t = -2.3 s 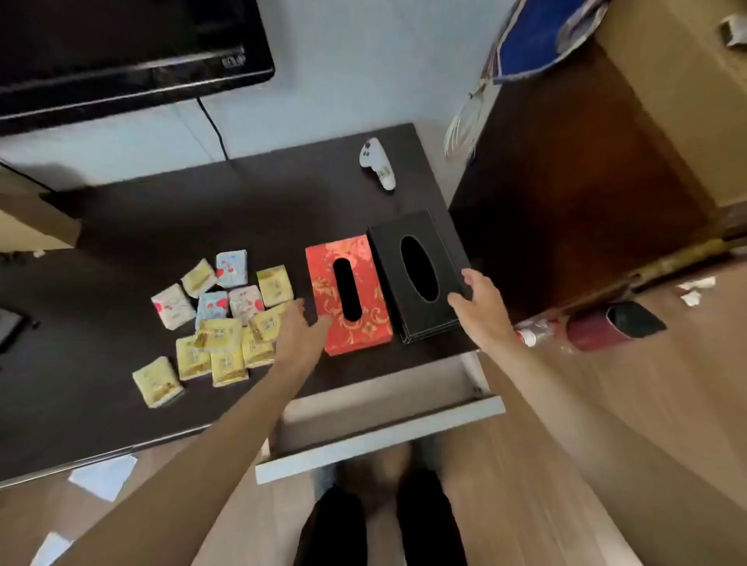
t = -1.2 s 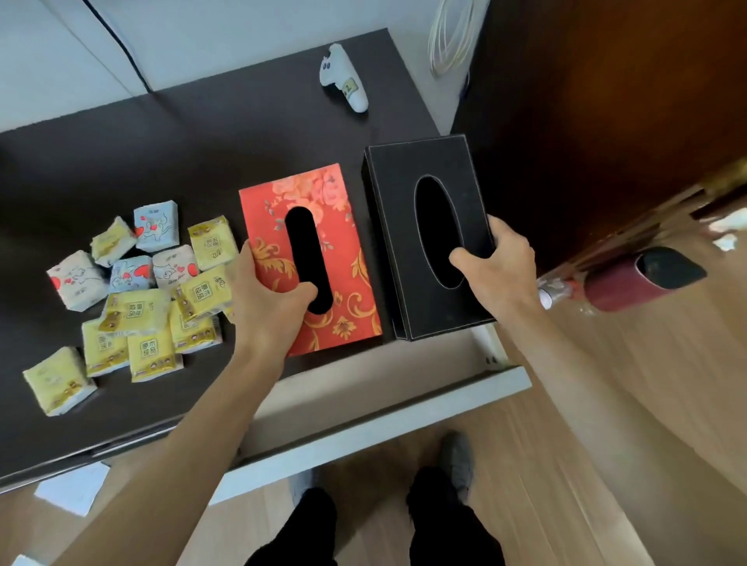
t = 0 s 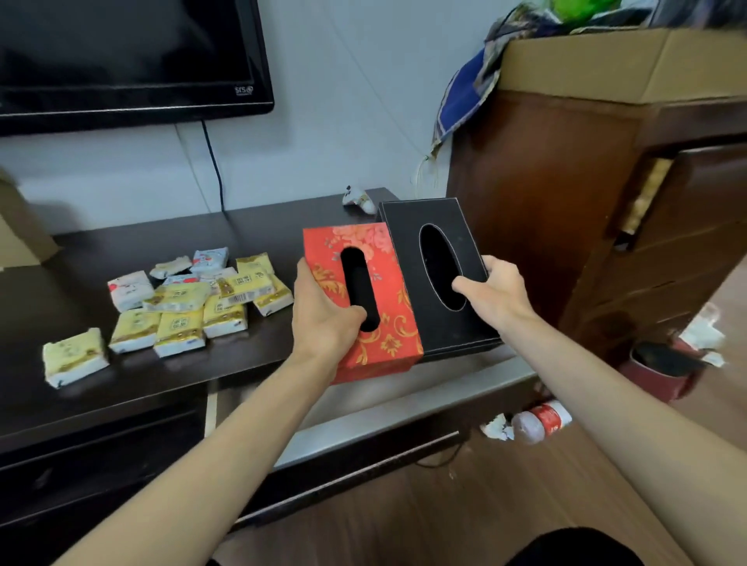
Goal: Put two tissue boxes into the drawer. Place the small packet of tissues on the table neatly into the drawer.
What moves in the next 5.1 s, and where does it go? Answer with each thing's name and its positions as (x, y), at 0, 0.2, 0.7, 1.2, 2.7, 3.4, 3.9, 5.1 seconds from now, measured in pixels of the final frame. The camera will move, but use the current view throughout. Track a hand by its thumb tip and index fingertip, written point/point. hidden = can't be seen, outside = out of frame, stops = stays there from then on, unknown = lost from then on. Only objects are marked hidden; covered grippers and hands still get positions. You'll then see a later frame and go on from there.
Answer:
red floral tissue box: (361, 299) (369, 314) (388, 368) (421, 460) (413, 459) (441, 482) (442, 486) (432, 485)
black tissue box: (440, 274) (450, 289) (475, 329) (524, 409) (503, 427) (529, 442) (531, 449) hidden
white drawer: (373, 408) (373, 408) (367, 460) (383, 531) (388, 502) (397, 522) (366, 473) (366, 473)
left hand: (362, 315)/(334, 268) (368, 332)/(339, 281) (389, 385)/(350, 334) (418, 475)/(379, 409) (384, 416)/(365, 396) (409, 437)/(385, 417) (410, 439)/(385, 418) (81, 332)/(53, 314)
right hand: (455, 285)/(457, 276) (463, 298)/(466, 283) (483, 331)/(490, 305) (532, 404)/(523, 384) (487, 390)/(454, 331) (498, 404)/(477, 349) (452, 373)/(456, 351) (216, 279)/(241, 263)

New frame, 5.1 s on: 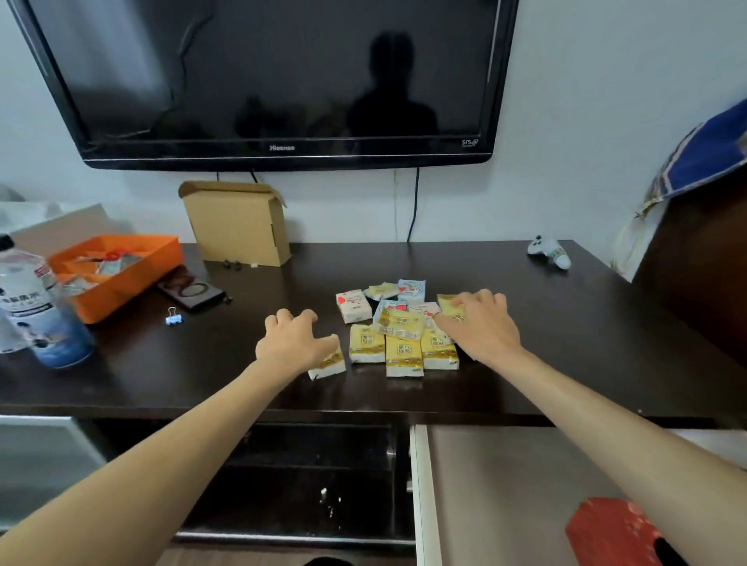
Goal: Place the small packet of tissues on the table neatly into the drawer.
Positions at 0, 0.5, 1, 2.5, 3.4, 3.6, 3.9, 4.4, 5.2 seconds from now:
yellow tissue packet: (440, 350) (440, 350) (441, 347) (468, 496) (466, 485) (469, 486) (460, 481) stops
yellow tissue packet: (449, 320) (455, 319) (483, 328) (517, 497) (498, 486) stops
yellow tissue packet: (472, 337) (472, 337) (472, 337) (472, 337) (472, 337) (472, 337) (472, 337) (467, 332) (544, 359)
yellow tissue packet: (451, 305) (451, 305) (451, 305) (451, 305) (451, 305) (451, 305) (451, 305) (451, 305) (466, 312)
left hand: (335, 337)/(313, 316) (360, 375)/(328, 335) (434, 342)/(415, 329) (483, 523)/(465, 464) (461, 510)/(462, 455) (469, 512)/(466, 456) (482, 439)/(464, 430) (453, 313)/(452, 317) (479, 325)/(461, 299)
right hand: (437, 315)/(454, 302) (435, 330)/(457, 303) (465, 344)/(482, 306) (514, 530)/(523, 496) (516, 512)/(502, 479) (513, 511)/(501, 478) (527, 423)/(528, 426) (468, 345)/(479, 328) (524, 375)/(531, 336)

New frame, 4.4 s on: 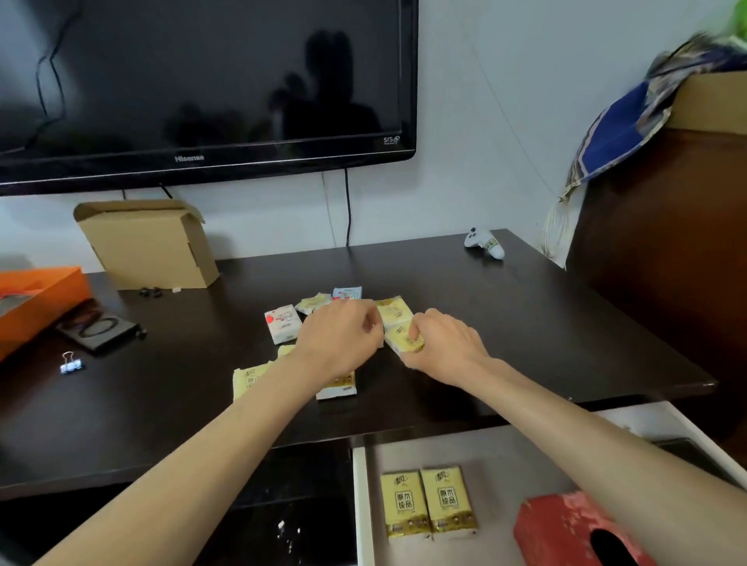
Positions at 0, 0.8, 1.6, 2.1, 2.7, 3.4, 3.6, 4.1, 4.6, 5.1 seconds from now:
yellow tissue packet: (404, 338) (480, 357) (490, 444) (491, 561) outside outside (465, 561) stops
yellow tissue packet: (393, 310) (403, 316) (422, 485) outside outside outside outside stops
pink cartoon tissue packet: (284, 323) (284, 323) (284, 323) (284, 323) (284, 323) (284, 323) (284, 323) (284, 323) (288, 322) (292, 303)
blue cartoon tissue packet: (347, 294) (347, 294) (347, 294) (347, 294) (347, 294) (347, 294) (347, 294) (347, 294) (344, 298) (370, 283)
left hand: (378, 323)/(379, 327) (416, 329)/(397, 303) (452, 532)/(426, 468) outside/(423, 562) outside outside (416, 546)/(410, 520) (286, 317)/(287, 318) (293, 340)/(283, 314) (305, 317)/(289, 299)
right hand: (402, 353)/(413, 334) (459, 378)/(466, 335) (488, 491)/(475, 426) outside/(483, 549) outside/(468, 563) outside/(459, 557) (447, 519)/(450, 494) (371, 316)/(365, 309) (333, 311)/(336, 296) (365, 300)/(371, 278)

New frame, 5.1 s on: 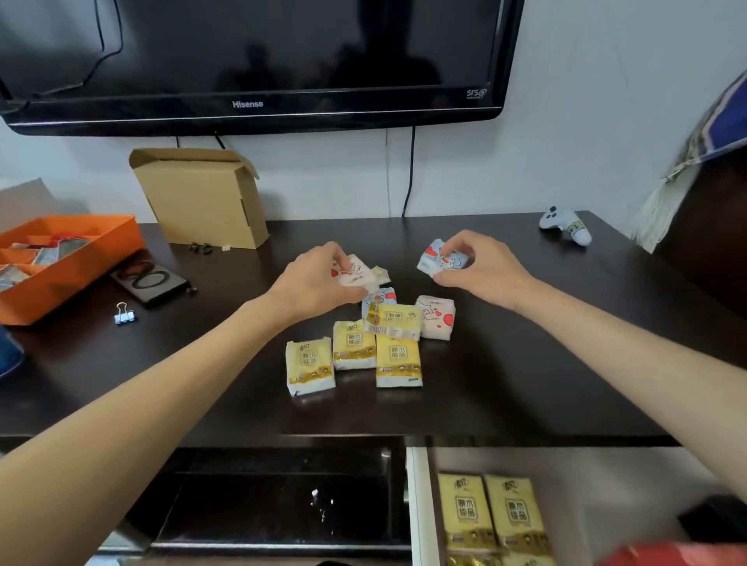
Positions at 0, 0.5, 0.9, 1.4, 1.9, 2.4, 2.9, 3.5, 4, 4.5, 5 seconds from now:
pink cartoon tissue packet: (355, 274) outside outside outside outside outside stops
blue cartoon tissue packet: (441, 259) (583, 559) outside outside outside stops
yellow tissue packet: (354, 344) (354, 344) (354, 344) (354, 344) (354, 344) (354, 344) (360, 341) (421, 447) (478, 514) (474, 500) (468, 497)
yellow tissue packet: (398, 362) (398, 362) (398, 362) (398, 362) (398, 362) (398, 362) (397, 357) (501, 430) (572, 532) (519, 499) (519, 497)
left hand: (367, 291)/(350, 269) outside outside outside outside (369, 381)/(359, 370) (363, 368)/(358, 322) (451, 503)/(420, 427) (488, 547)/(467, 500) (482, 539)/(471, 498) (491, 535)/(475, 493)
right hand: (434, 278)/(442, 253) outside/(573, 544) outside outside outside (474, 370)/(468, 373) (381, 368)/(384, 336) (497, 478)/(509, 425) outside/(572, 529) (514, 535)/(516, 493) (524, 483)/(531, 484)

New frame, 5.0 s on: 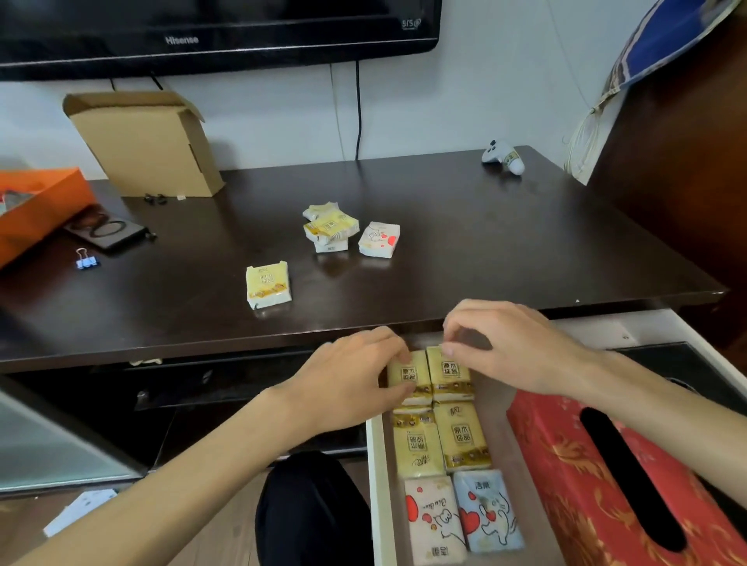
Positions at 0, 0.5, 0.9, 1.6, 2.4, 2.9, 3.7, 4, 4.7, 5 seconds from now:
yellow tissue packet: (331, 226) (341, 222) (340, 222) (274, 255) (271, 249) stops
blue cartoon tissue packet: (330, 243) (330, 243) (330, 243) (317, 235) (336, 256) (340, 275) (476, 419) (465, 437) (467, 427) (467, 427)
yellow tissue packet: (268, 285) (268, 285) (268, 285) (268, 285) (268, 285) (270, 289) (429, 431) (425, 443) (418, 435) (418, 435)
left hand: (417, 384)/(408, 362) (346, 232)/(332, 205) (339, 237)/(327, 204) (280, 221)/(270, 232) (275, 262)/(277, 241) (276, 306)/(275, 283) (447, 461)/(436, 406) (445, 471)/(429, 416) (449, 444)/(431, 393) (362, 299)/(353, 274)
right hand: (441, 344)/(450, 349) (383, 252)/(382, 233) (367, 258)/(378, 214) (323, 258)/(315, 231) (340, 277)/(338, 249) (343, 294)/(340, 268) (484, 451)/(473, 409) (476, 465)/(475, 437) (453, 378)/(459, 384) (406, 272)/(403, 273)

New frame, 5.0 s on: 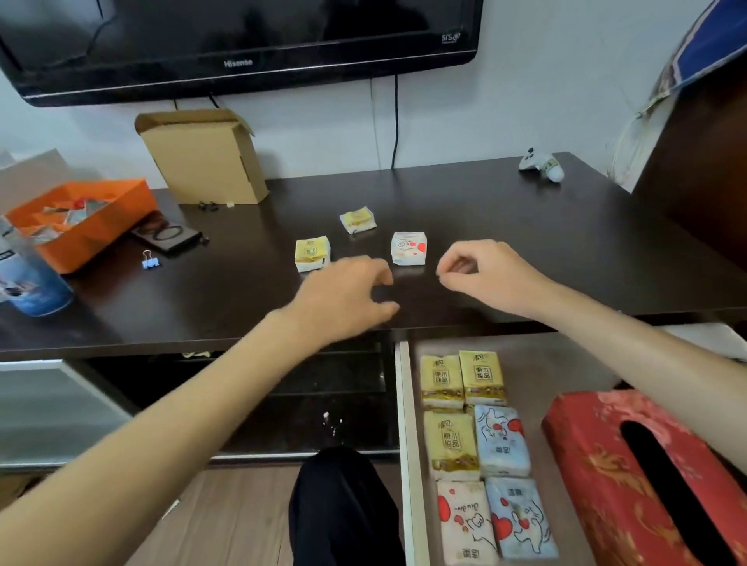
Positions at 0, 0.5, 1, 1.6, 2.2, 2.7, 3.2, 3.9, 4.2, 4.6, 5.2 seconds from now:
yellow tissue packet: (312, 253) (318, 252) (322, 278) (471, 514) (466, 522) (454, 511) stops
pink cartoon tissue packet: (409, 247) (409, 248) (424, 269) (533, 486) (518, 513) stops
small crumpled yellow tissue packet: (358, 219) (358, 219) (358, 219) (358, 219) (358, 219) (358, 219) (358, 218) (432, 272) (459, 301) (461, 307) (498, 424)
left hand: (399, 302)/(390, 279) (333, 271)/(318, 223) (326, 298)/(322, 253) outside/(497, 458) (491, 564)/(485, 502) (446, 435)/(429, 436) (357, 236)/(347, 217) (438, 283)/(430, 258) (467, 316)/(460, 282) (447, 329)/(447, 302) (462, 436)/(463, 399)
right hand: (441, 278)/(438, 278) (401, 270)/(412, 223) (421, 287)/(427, 249) (545, 537)/(509, 437) (532, 565)/(509, 488) (523, 397)/(519, 403) (426, 248)/(427, 232) (461, 272)/(457, 249) (480, 312)/(469, 273) (461, 322)/(460, 291) (505, 454)/(491, 401)

